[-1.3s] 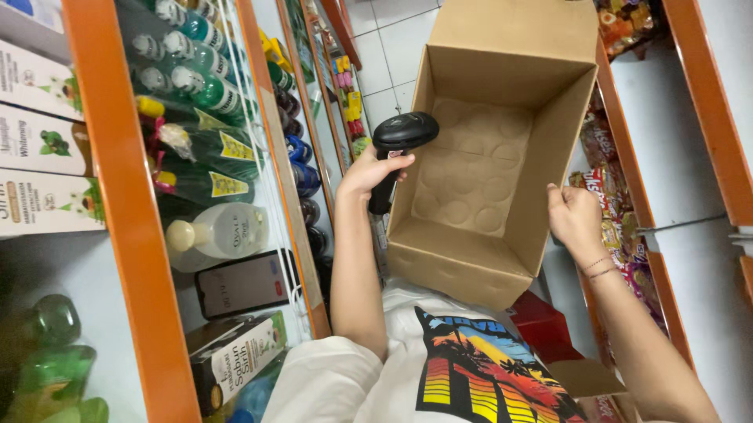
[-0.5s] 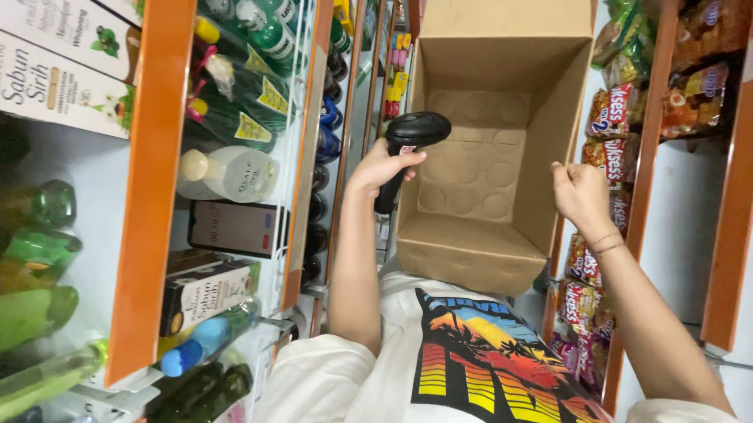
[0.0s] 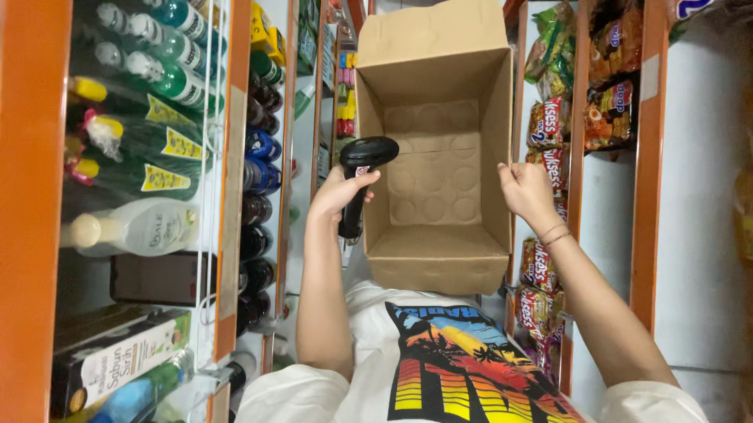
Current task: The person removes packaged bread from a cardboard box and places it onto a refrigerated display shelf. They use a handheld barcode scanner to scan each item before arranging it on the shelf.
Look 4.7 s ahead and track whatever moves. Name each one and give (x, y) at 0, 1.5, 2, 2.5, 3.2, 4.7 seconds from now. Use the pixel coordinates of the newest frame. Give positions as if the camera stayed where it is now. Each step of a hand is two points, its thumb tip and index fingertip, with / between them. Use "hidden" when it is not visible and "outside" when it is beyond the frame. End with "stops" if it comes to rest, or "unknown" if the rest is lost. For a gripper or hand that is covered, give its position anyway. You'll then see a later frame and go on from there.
empty cardboard box: (435, 153) (429, 159) (424, 159) (423, 166) (403, 152) (403, 152)
black handheld barcode scanner: (361, 174) (354, 164) (357, 149) (363, 147) (353, 127) (580, 280)
left hand: (377, 174)/(371, 172) (370, 163)/(362, 160) (374, 151)/(367, 153) (378, 149)/(372, 149) (371, 146)/(350, 144) (579, 305)/(578, 284)
right hand: (500, 165)/(513, 187) (490, 172)/(496, 193) (485, 173)/(493, 195) (482, 163)/(491, 177) (492, 165)/(507, 164) (659, 322)/(663, 325)

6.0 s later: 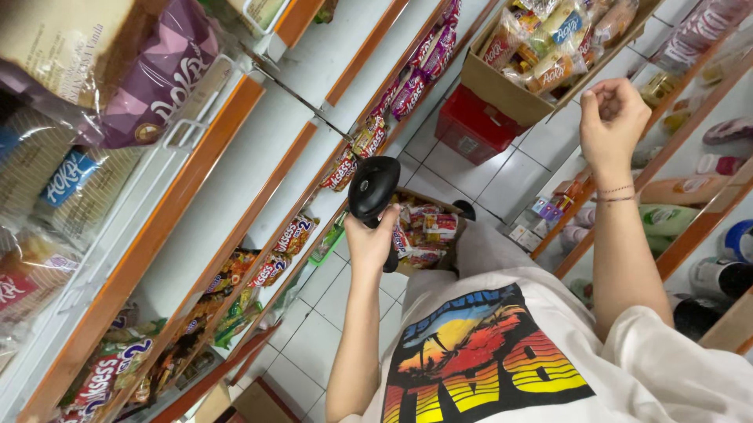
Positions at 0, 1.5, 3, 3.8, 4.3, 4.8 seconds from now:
black handheld barcode scanner: (375, 202) (423, 255) (527, 97) (498, 129) (485, 157) (409, 240)
cardboard box of packaged bread: (555, 49) (555, 49) (529, 73) (505, 108) (490, 154) (394, 252)
left hand: (394, 206)/(389, 204) (433, 243)/(429, 243) (531, 130)/(517, 87) (474, 171)/(470, 186) (463, 199)/(464, 206) (415, 283)/(422, 289)
right hand: (589, 91)/(592, 97) (547, 39)/(550, 40) (614, 58)/(625, 53) (580, 40)/(592, 38) (569, 72)/(575, 68) (435, 143)/(439, 137)

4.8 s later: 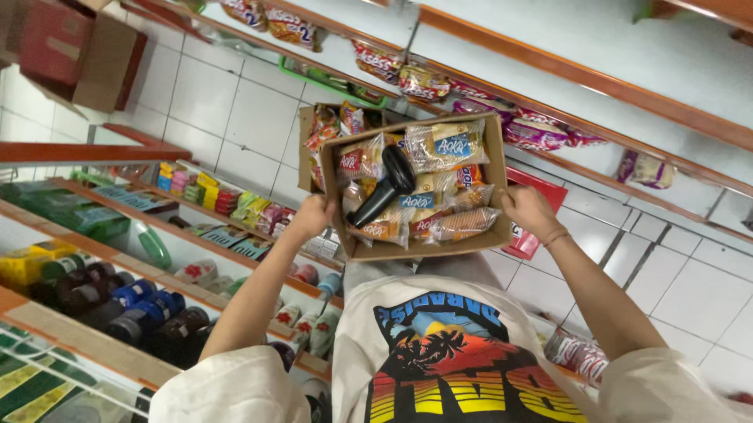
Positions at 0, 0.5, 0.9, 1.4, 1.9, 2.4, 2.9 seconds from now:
black handheld barcode scanner: (387, 184) (325, 122) (320, 90) (326, 62) (337, 31) (350, 28) (350, 22)
cardboard box of packaged bread: (415, 188) (358, 121) (351, 72) (350, 41) (357, 8) (369, 8) (370, 1)
left hand: (336, 201)/(329, 209) (285, 142)/(280, 156) (293, 124)/(292, 140) (305, 106)/(306, 119) (316, 79)/(317, 90) (328, 77)/(329, 88) (326, 70)/(327, 80)
right hand: (501, 192)/(503, 194) (440, 108)/(449, 115) (418, 30)/(434, 35) outside outside outside outside

